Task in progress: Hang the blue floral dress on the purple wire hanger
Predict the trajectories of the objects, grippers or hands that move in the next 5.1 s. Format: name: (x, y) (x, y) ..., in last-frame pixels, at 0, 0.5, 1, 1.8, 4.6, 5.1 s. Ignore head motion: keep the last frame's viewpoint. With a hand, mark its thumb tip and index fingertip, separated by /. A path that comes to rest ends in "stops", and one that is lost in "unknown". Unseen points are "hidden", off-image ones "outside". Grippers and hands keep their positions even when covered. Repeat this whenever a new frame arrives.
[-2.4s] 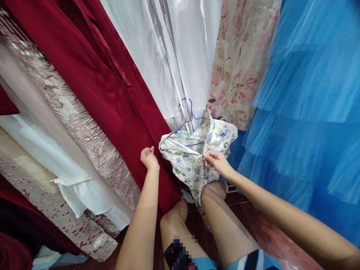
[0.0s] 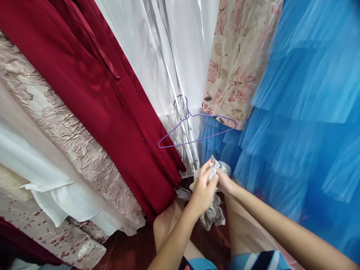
blue floral dress: (213, 197) (216, 216) (204, 196) (192, 171) hidden hidden
left hand: (216, 175)/(215, 163) (203, 208)/(205, 200) (167, 179)/(165, 180) (168, 131)/(169, 130) unknown
right hand: (211, 166)/(204, 172) (219, 193)/(209, 199) (219, 156)/(207, 145) (211, 150)/(203, 148) unknown

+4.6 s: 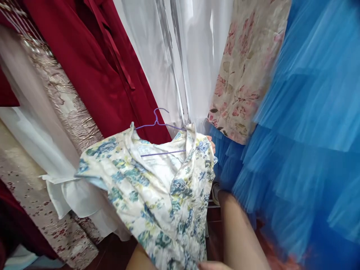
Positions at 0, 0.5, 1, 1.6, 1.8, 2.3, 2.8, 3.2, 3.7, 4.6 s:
blue floral dress: hidden hidden hidden (191, 192) (191, 187) (193, 185) (194, 185) (198, 185) (194, 183) (193, 175)

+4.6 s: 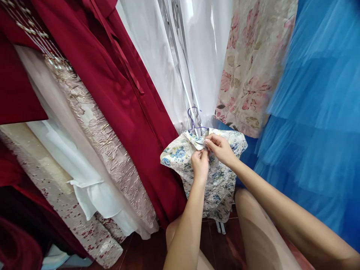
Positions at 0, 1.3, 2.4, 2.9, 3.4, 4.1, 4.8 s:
blue floral dress: (209, 171) (213, 170) (209, 174) (206, 170) (204, 181) (211, 205) (222, 202)
left hand: (206, 149)/(207, 155) (210, 154)/(211, 156) (176, 147)/(171, 139) (164, 150)/(165, 149) unknown
right hand: (205, 141)/(206, 144) (196, 140)/(206, 145) (235, 140)/(229, 135) (242, 146)/(241, 142) (232, 151)/(235, 153) (230, 191)/(229, 186) unknown

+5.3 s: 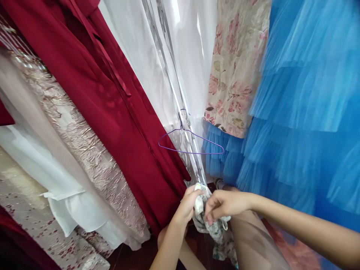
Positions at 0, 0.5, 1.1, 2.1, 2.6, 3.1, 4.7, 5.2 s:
blue floral dress: (213, 221) (196, 241) (203, 218) (201, 178) (197, 168) (199, 171) hidden hidden
purple wire hanger: (188, 140) (188, 140) (188, 140) (188, 140) (188, 140) (188, 140) (191, 179) (198, 153)
left hand: (207, 191)/(206, 192) (199, 219)/(207, 216) (173, 202)/(178, 190) (157, 175)/(163, 174) (157, 139)/(160, 137) (158, 149)/(159, 149) unknown
right hand: (212, 212)/(207, 214) (215, 242)/(208, 234) (234, 174)/(232, 174) (204, 138)/(202, 139) (204, 136)/(200, 137) (224, 138)/(225, 145) (219, 214)/(212, 167) (224, 170)/(220, 143)

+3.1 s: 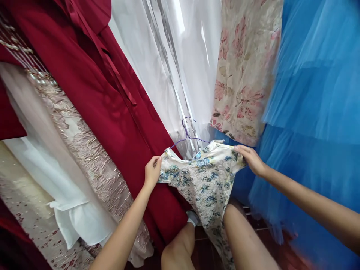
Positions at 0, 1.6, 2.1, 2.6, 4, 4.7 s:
blue floral dress: (205, 184) hidden hidden (205, 195) (208, 206) (208, 203)
purple wire hanger: (190, 144) (197, 195) (204, 164) (199, 141) (201, 150) (201, 148)
right hand: (233, 147)/(234, 155) (230, 242)/(221, 182) (234, 186)/(229, 155) (230, 158)/(221, 131) (243, 157)/(246, 143) (221, 209)/(218, 204)

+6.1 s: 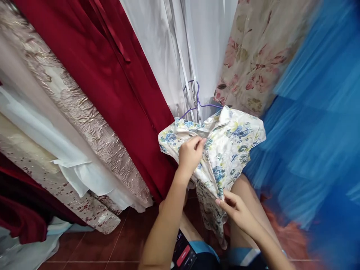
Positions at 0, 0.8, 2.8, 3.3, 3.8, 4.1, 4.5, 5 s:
blue floral dress: (217, 161) (209, 157) (204, 152) (214, 172) (208, 187) (216, 202) (231, 198) (205, 170)
left hand: (205, 140)/(203, 148) (199, 124)/(198, 127) (164, 130)/(167, 127) (189, 153)/(191, 150) (207, 163)/(207, 156) (217, 168)/(221, 173) (203, 194)/(199, 201) (168, 149)/(169, 147)
right hand: (218, 199)/(227, 207) (224, 173)/(221, 168) (250, 125)/(253, 121) (241, 154)/(240, 150) (220, 180)/(214, 171) (213, 190)/(204, 179) (253, 166)/(245, 160) (223, 138)/(221, 126)

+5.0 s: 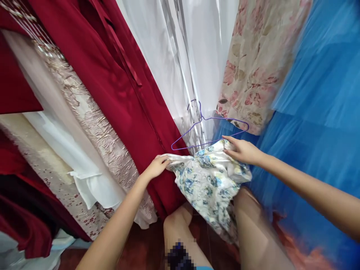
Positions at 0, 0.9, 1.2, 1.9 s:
blue floral dress: (209, 184) (219, 167) (211, 167) (208, 177)
left hand: (173, 162)/(174, 160) (183, 141)/(184, 143) unknown
right hand: (226, 151)/(223, 139) (237, 125)/(239, 124) (238, 128)/(242, 137) (255, 135)/(241, 140)

